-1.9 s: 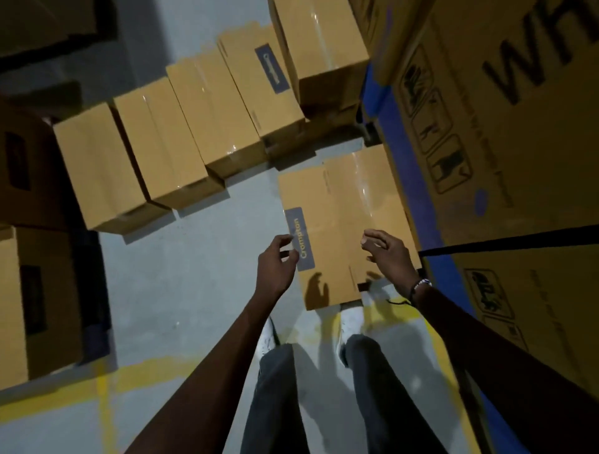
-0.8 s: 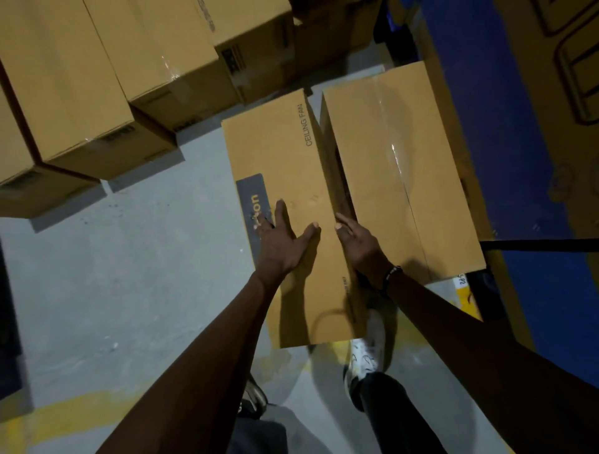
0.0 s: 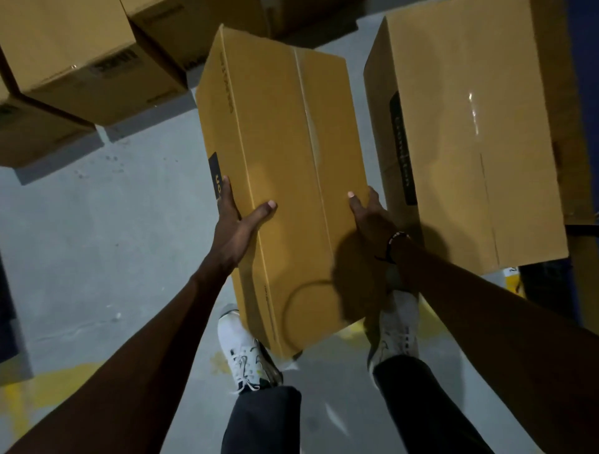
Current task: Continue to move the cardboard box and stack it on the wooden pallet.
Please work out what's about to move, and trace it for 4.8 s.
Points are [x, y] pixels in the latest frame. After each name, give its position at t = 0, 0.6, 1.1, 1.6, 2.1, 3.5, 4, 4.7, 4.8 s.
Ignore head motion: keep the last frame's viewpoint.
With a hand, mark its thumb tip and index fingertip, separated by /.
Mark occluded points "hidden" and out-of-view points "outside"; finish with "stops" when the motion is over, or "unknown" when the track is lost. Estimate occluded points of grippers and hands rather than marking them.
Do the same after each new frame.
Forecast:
Crompton ceiling fan cardboard box: [290, 192] [244, 204] hidden hidden hidden hidden hidden hidden hidden
left hand: [274, 200]/[224, 175] [208, 202]/[172, 175] unknown
right hand: [351, 193]/[370, 187] [330, 185]/[346, 184] unknown

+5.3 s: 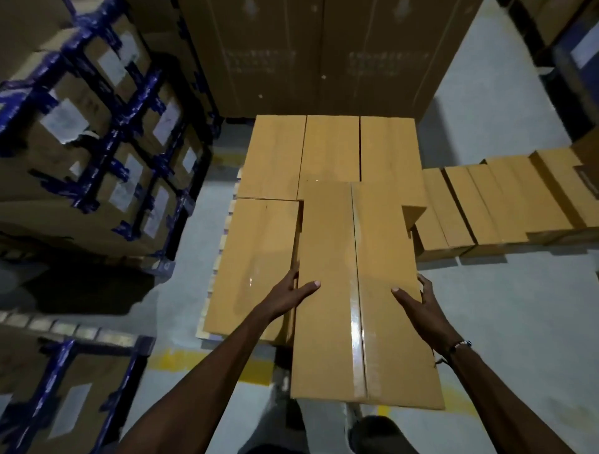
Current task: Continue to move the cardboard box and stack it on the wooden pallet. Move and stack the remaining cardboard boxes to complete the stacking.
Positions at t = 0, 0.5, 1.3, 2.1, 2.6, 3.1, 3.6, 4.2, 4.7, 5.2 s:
Crompton ceiling fan cardboard box: [358, 290] [329, 276] [324, 273] [326, 273] [325, 271] [323, 277] stops
left hand: [323, 278]/[302, 258] [300, 272]/[288, 257] [300, 282]/[290, 264] [298, 284]/[293, 266] [297, 298]/[293, 277] [284, 344]/[288, 311] [281, 342]/[288, 311] [281, 349]/[282, 320] [333, 382]/[336, 360] [528, 403]/[539, 391]
right hand: [392, 287]/[412, 271] [356, 281]/[379, 271] [348, 287]/[366, 276] [348, 285]/[365, 275] [346, 299]/[364, 289] [349, 321]/[368, 322] [349, 321]/[360, 322] [369, 344]/[369, 337] outside/[496, 445] outside

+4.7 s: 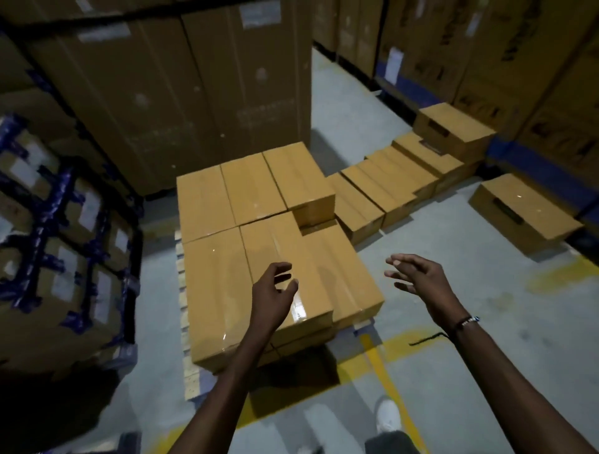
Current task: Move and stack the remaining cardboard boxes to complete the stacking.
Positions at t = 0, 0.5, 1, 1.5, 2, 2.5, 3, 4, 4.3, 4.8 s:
left hand: [295, 280]/[291, 266] [399, 235]/[400, 225] [479, 180]/[481, 173] [534, 138]/[538, 133] [582, 130]/[586, 124] [584, 131]/[584, 128] [555, 157]/[551, 155] [533, 213]/[507, 207] stops
right hand: [399, 264]/[392, 261] [531, 242]/[520, 239] [596, 202]/[587, 202] outside outside outside outside [550, 211]/[546, 205] [548, 212]/[545, 207] [544, 209]/[547, 199]

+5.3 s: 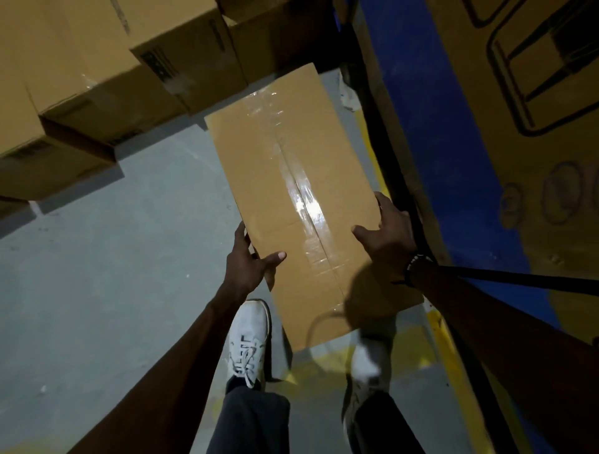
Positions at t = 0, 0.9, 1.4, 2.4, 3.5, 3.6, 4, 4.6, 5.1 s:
taped brown cardboard box: [307, 206] outside hidden hidden hidden hidden hidden hidden outside
left hand: [285, 254]/[249, 220] outside unknown
right hand: [351, 226]/[374, 198] outside unknown

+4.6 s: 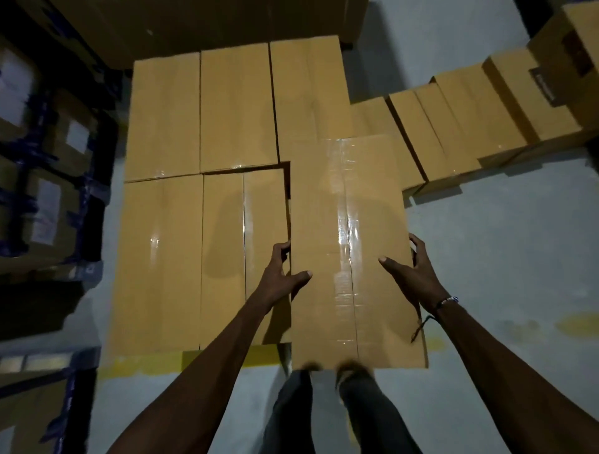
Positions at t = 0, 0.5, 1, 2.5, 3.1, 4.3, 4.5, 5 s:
taped brown cardboard box: [351, 251] [338, 247] [336, 242] [333, 241] [333, 240] [324, 246] stops
left hand: [310, 275]/[291, 248] [306, 272]/[287, 247] [305, 268]/[287, 247] [292, 336]/[299, 308] [293, 336]/[300, 307] [367, 355]/[377, 339] [416, 325]/[427, 310] [507, 247]/[516, 231]
right hand: [381, 262]/[403, 234] [362, 257]/[377, 233] [357, 256]/[373, 235] [339, 337]/[362, 287] [343, 337]/[363, 286] [562, 447]/[582, 417] outside outside

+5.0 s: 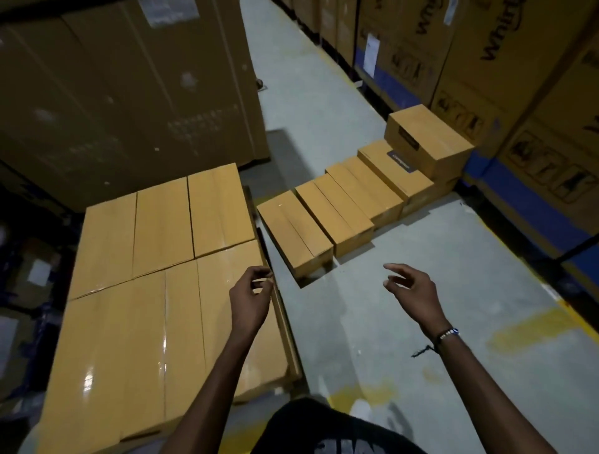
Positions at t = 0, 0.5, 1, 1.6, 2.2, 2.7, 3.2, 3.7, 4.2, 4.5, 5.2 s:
taped brown cardboard box: [295, 232] [295, 232] [295, 232] [295, 232] [291, 223] [289, 207] [298, 147] [284, 97] [272, 135] [303, 207] outside
left hand: [270, 280]/[270, 270] [278, 223]/[277, 215] [278, 200]/[275, 194] [291, 224]/[280, 223] [288, 236]/[276, 229] [282, 221]/[270, 211] [288, 164]/[269, 153] [271, 119]/[235, 113] [266, 169]/[222, 181] [309, 249]/[273, 281] outside
right hand: [386, 284]/[384, 268] [355, 217]/[353, 207] [322, 192]/[324, 185] [313, 219]/[315, 211] [307, 226]/[313, 222] [304, 213]/[312, 206] [317, 153]/[326, 142] [304, 98]/[304, 82] [280, 122]/[250, 101] [301, 180]/[248, 166] [328, 439]/outside

